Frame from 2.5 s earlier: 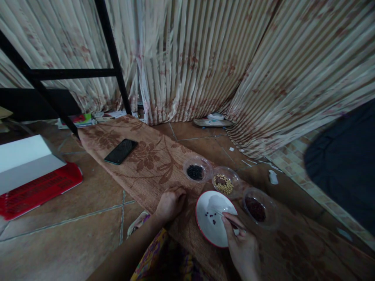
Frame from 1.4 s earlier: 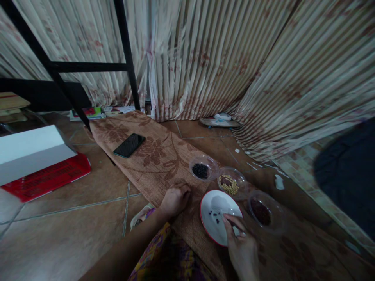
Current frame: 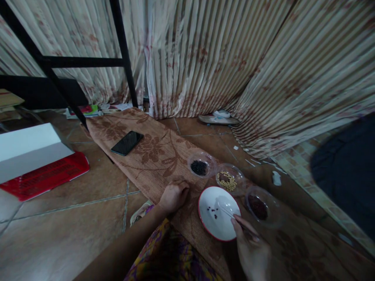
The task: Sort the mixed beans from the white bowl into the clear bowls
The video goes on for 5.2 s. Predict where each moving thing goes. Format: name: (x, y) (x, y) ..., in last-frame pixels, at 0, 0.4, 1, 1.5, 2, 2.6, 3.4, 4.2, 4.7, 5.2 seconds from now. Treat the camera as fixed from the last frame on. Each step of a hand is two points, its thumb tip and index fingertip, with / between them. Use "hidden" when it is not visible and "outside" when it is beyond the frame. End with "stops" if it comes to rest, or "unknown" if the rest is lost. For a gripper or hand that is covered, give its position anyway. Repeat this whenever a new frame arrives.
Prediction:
metal chopsticks: (237, 220) (235, 221) (236, 222) (275, 224) (280, 231) (242, 238) stops
right hand: (234, 220)/(233, 218) (233, 221)/(230, 219) (232, 221)/(230, 220) (269, 222)/(265, 223) (273, 228)/(271, 227) (239, 239)/(237, 235) (237, 239)/(235, 235) (241, 238)/(238, 234) unknown

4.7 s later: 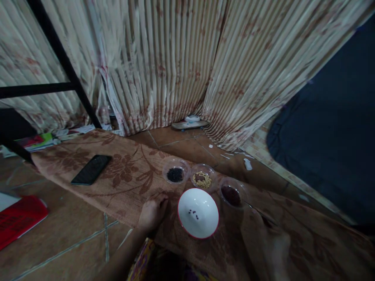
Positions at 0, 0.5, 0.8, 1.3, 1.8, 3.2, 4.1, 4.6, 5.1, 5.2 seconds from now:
metal chopsticks: (221, 228) (220, 228) (219, 227) (218, 224) (219, 225) (214, 223) (249, 209) (238, 217) (212, 223) (210, 222)

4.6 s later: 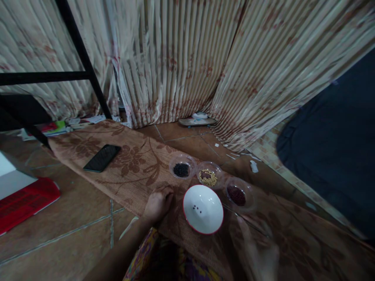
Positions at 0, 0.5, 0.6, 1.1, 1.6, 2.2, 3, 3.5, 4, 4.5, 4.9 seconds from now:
metal chopsticks: (244, 218) (216, 221) (215, 219) (216, 214) (219, 214) (221, 226) (220, 226) (220, 225) (219, 223) stops
right hand: (240, 220)/(241, 220) (210, 220)/(209, 217) (208, 218)/(207, 216) (210, 214)/(211, 212) (215, 216)/(216, 218) (219, 230)/(217, 227) (217, 229)/(215, 227) (217, 228)/(216, 225) (215, 223)/(213, 221) (215, 223)/(213, 221) (218, 223)/(216, 222)

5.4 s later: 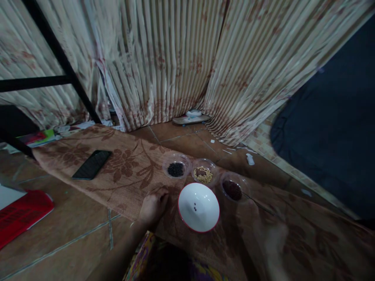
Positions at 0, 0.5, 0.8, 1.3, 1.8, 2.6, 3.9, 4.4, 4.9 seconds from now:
metal chopsticks: (216, 216) (215, 214) (213, 215) (213, 215) (214, 215) (233, 212) (215, 220) (240, 213) (256, 208)
right hand: (252, 202)/(253, 206) (211, 217)/(211, 213) (208, 216)/(208, 213) (207, 216)/(207, 213) (209, 216)/(208, 214) (231, 214)/(231, 213) (210, 223)/(210, 220) (233, 211)/(232, 210) (248, 208)/(247, 208)

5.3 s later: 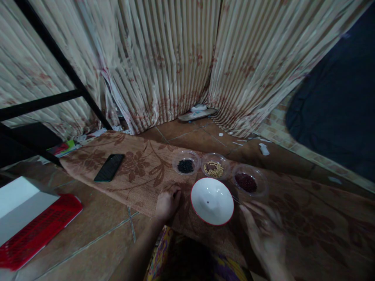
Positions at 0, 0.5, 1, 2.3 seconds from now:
metal chopsticks: (248, 208) (229, 213) (229, 212) (235, 210)
right hand: (243, 211)/(242, 205) (225, 215)/(224, 211) (225, 214)/(223, 211) (232, 212)/(230, 206)

